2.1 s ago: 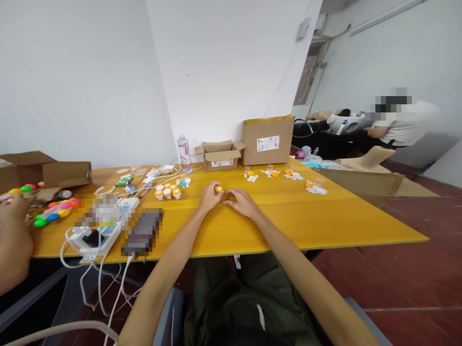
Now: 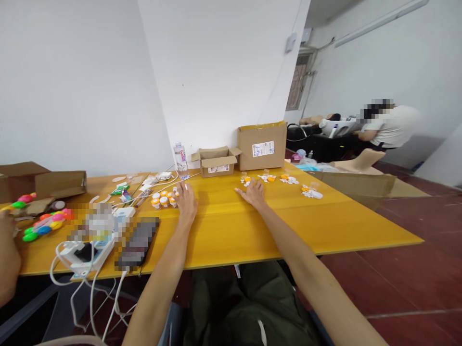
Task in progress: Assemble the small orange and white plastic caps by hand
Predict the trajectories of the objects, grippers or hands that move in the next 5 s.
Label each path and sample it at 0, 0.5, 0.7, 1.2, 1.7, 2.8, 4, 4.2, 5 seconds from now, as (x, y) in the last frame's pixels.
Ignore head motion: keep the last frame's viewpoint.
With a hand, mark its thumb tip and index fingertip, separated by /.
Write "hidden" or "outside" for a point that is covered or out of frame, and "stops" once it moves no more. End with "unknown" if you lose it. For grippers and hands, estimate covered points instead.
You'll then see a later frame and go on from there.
orange plastic cap: (248, 179) hidden hidden hidden hidden hidden (233, 195) hidden hidden
left hand: (190, 198)/(192, 184) (205, 204)/(211, 197) (207, 205)/(212, 199) (210, 203)/(215, 200) (214, 199)/(217, 194) (219, 210)/(221, 206) (214, 206)/(218, 208) (213, 206)/(218, 207) (226, 214)/(227, 213)
right hand: (234, 188)/(247, 178) (235, 180)/(247, 172) (235, 177)/(242, 171) (232, 185)/(233, 182) (211, 207)/(209, 200) (219, 205)/(220, 204) (228, 197)/(227, 195) (226, 200)/(225, 199) (228, 209)/(225, 207)

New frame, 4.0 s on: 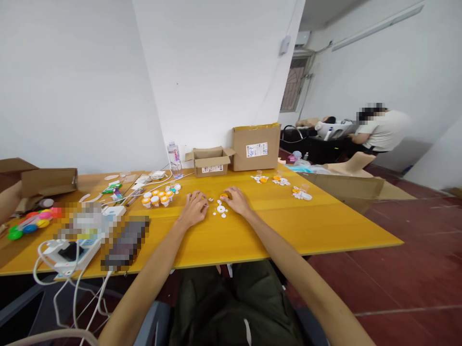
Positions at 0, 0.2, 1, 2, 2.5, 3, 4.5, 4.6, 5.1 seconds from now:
left hand: (205, 207)/(209, 208) (204, 206)/(209, 207) (216, 214)/(218, 213) (226, 215)/(226, 215) (213, 206)/(216, 208) (211, 208)/(215, 208) (221, 211)/(222, 215) (221, 211)/(222, 215) (214, 208)/(216, 210)
right hand: (220, 198)/(219, 196) (217, 201)/(216, 199) (219, 209)/(216, 207) (223, 198)/(222, 201) (220, 210)/(219, 210) (218, 218)/(220, 216) (216, 219)/(218, 214) (216, 218)/(217, 214) (223, 208)/(222, 210)

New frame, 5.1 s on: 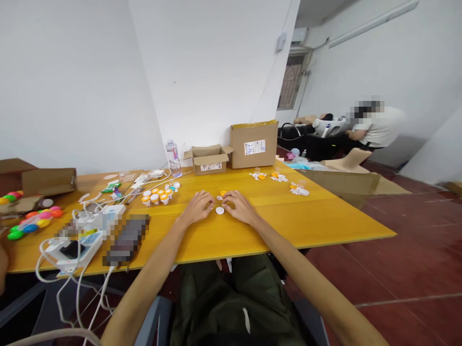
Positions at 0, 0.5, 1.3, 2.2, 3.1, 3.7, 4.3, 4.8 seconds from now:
left hand: (213, 204)/(215, 207) (220, 213)/(220, 209) stops

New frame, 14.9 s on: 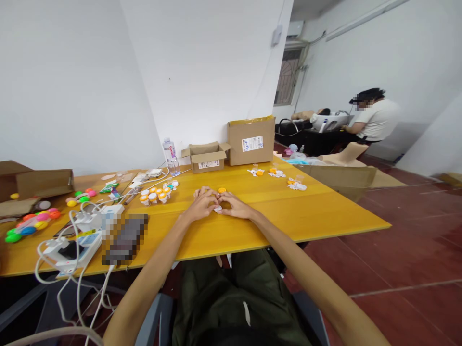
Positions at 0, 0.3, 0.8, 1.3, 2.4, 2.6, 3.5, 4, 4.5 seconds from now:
orange plastic cap: (222, 190) (222, 190) (222, 190) (222, 190) (222, 190) (222, 190) (225, 196) (222, 200) (222, 199)
left hand: (218, 205)/(219, 209) (218, 206)/(219, 210) (218, 206)/(219, 211) (218, 204)/(219, 208) (205, 199)/(209, 199) (205, 199)/(209, 199) (216, 211)/(220, 205) (220, 209)/(220, 201) (222, 209)/(219, 199)
right hand: (215, 213)/(215, 207) (215, 213)/(215, 207) (215, 213)/(215, 207) (216, 213)/(215, 207) (223, 201)/(216, 198) (223, 201)/(218, 200) (224, 197)/(223, 200) (221, 197)/(222, 201) (220, 197)/(221, 200)

